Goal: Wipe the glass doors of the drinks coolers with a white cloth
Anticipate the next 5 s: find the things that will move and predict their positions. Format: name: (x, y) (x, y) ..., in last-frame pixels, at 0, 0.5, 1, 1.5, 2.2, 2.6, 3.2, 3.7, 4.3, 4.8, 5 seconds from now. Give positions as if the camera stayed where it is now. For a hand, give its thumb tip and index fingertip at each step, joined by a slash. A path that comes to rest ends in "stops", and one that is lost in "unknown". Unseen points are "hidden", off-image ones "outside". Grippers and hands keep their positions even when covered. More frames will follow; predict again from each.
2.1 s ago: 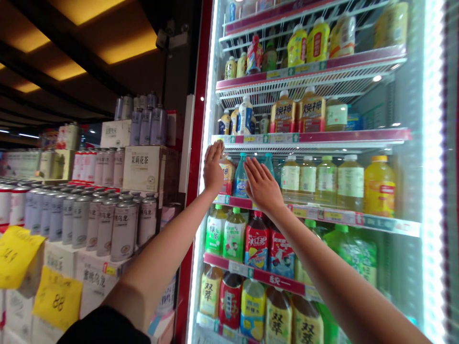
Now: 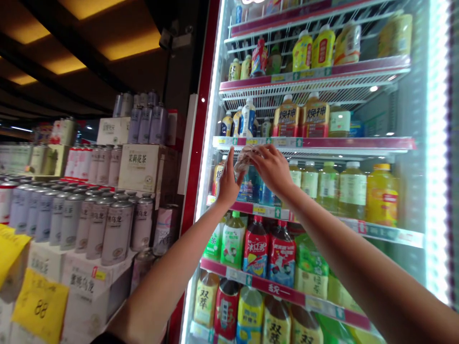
small white cloth: (244, 160) (253, 164) (258, 157) (260, 161) (267, 160) (266, 164) (290, 163) (298, 164) (298, 156) (293, 158) (293, 170)
left hand: (244, 169)/(232, 146) (242, 179)/(243, 159) (240, 180)/(240, 160) (240, 180)/(242, 161) (240, 180)/(241, 161) (240, 180)/(242, 161) (259, 190)/(266, 168) (272, 195)/(277, 173) stops
right hand: (252, 159)/(242, 153) (251, 169)/(244, 156) (262, 160)/(248, 154) (257, 163)/(249, 156) (261, 168)/(250, 166) (258, 170)/(243, 161) (284, 172)/(267, 157) (298, 172)/(276, 158) (300, 166)/(279, 146) (301, 170)/(282, 149) (298, 180)/(276, 163)

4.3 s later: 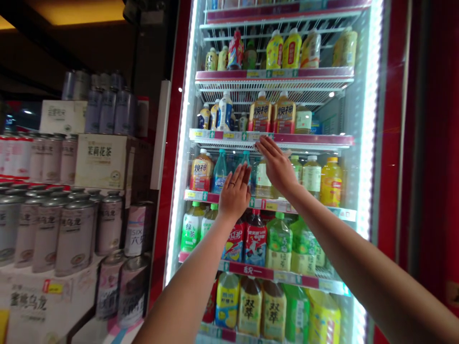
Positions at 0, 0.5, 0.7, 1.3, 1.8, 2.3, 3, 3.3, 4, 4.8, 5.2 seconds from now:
small white cloth: (268, 150) (264, 152) (264, 163) (271, 158) (265, 155) (276, 158) (291, 163) (285, 165) (308, 160) (306, 169) (303, 158)
left hand: (246, 186)/(250, 165) (246, 186)/(251, 165) (246, 186)/(251, 165) (247, 190)/(251, 170) (254, 188)/(254, 166) (263, 193)/(265, 171) (263, 193)/(266, 173) (262, 194)/(266, 173) (276, 192)/(281, 169) stops
right hand: (270, 159)/(251, 140) (271, 163)/(254, 143) (268, 172)/(249, 156) (274, 168)/(258, 152) (272, 166)/(255, 149) (277, 166)/(263, 148) (291, 171)/(272, 154) (287, 173)/(269, 158) (308, 169)/(292, 148) (305, 178)/(292, 157) (306, 172)/(297, 149)

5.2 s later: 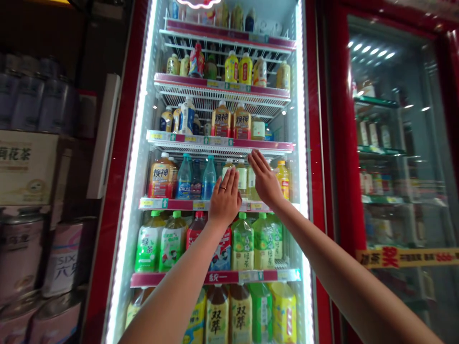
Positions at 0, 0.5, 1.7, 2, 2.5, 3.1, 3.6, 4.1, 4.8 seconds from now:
small white cloth: (257, 160) (256, 156) (276, 165) (273, 157) (279, 159) (295, 169) (296, 166) (304, 164) (308, 155)
left hand: (236, 192)/(239, 170) (237, 192)/(239, 170) (258, 190)/(259, 167) unknown
right hand: (261, 172)/(250, 151) (260, 169)/(248, 147) (279, 176)/(265, 160) (276, 168)/(266, 148) (281, 169)/(272, 150) (293, 177)/(280, 160) (297, 176)/(284, 159) (304, 173)/(290, 158) (308, 163)/(302, 149)

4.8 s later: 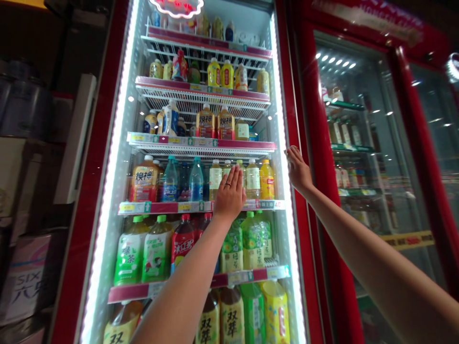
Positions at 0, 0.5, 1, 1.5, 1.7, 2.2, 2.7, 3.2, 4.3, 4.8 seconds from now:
small white cloth: (288, 154) (293, 155) (291, 152) (293, 154) (294, 162) (294, 170) (292, 174) (283, 170) (271, 167) (268, 166)
left hand: (242, 189)/(242, 170) (257, 190)/(260, 167) (275, 191)/(278, 173) (277, 190)/(278, 174) (276, 192)/(279, 175) (246, 194)/(252, 173) stops
right hand: (288, 161)/(282, 148) (297, 163)/(287, 150) (294, 159)/(286, 146) (295, 161)/(286, 148) (297, 171)/(286, 157) (296, 179)/(286, 164) (295, 181)/(286, 168) (285, 177)/(278, 163) (272, 168)/(264, 167) (270, 167)/(262, 166)

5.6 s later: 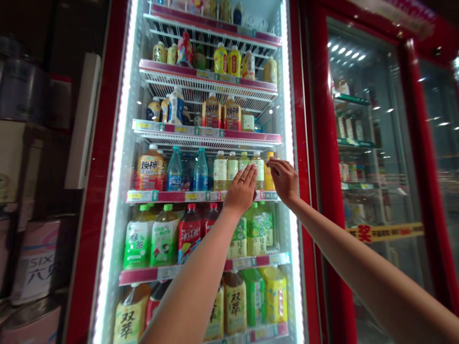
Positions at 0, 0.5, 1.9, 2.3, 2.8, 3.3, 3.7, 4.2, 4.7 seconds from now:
small white cloth: (272, 164) (266, 163) (244, 160) (242, 160) (242, 160) (232, 159) (229, 155) stops
left hand: (252, 187)/(257, 169) (252, 188)/(257, 169) (214, 191)/(220, 171) (213, 192)/(221, 170) (212, 192)/(219, 172) (214, 194)/(219, 173) (229, 182)/(236, 162) (222, 159)/(234, 156) (228, 175)/(233, 161)
right hand: (271, 166)/(263, 165) (266, 164)/(258, 164) (246, 167)/(235, 156) (242, 166)/(233, 156) (241, 164)/(230, 159) (234, 163)/(223, 161) (229, 162)/(234, 144) (242, 184)/(234, 165) (235, 186)/(233, 165)

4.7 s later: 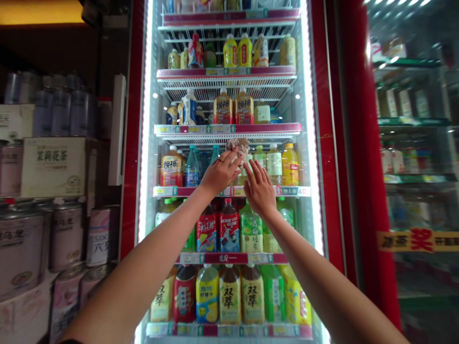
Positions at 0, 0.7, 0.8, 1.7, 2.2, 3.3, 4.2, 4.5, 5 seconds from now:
small white cloth: (240, 150) (238, 164) (235, 156) (232, 161) (236, 166) (210, 165) (226, 149) (233, 153) (237, 153)
left hand: (239, 170)/(244, 156) (232, 167)/(242, 164) (234, 162)/(243, 155) (232, 170)/(242, 164) (233, 172)/(242, 167) (206, 174)/(215, 165) (221, 155)/(232, 147) (230, 162)/(240, 155) (233, 161)/(244, 155)
right hand: (246, 181)/(243, 160) (249, 185)/(241, 167) (246, 186)/(240, 166) (246, 186)/(245, 168) (245, 187)/(245, 168) (219, 187)/(222, 166) (241, 192)/(227, 177) (252, 195)/(244, 178) (253, 196)/(245, 178)

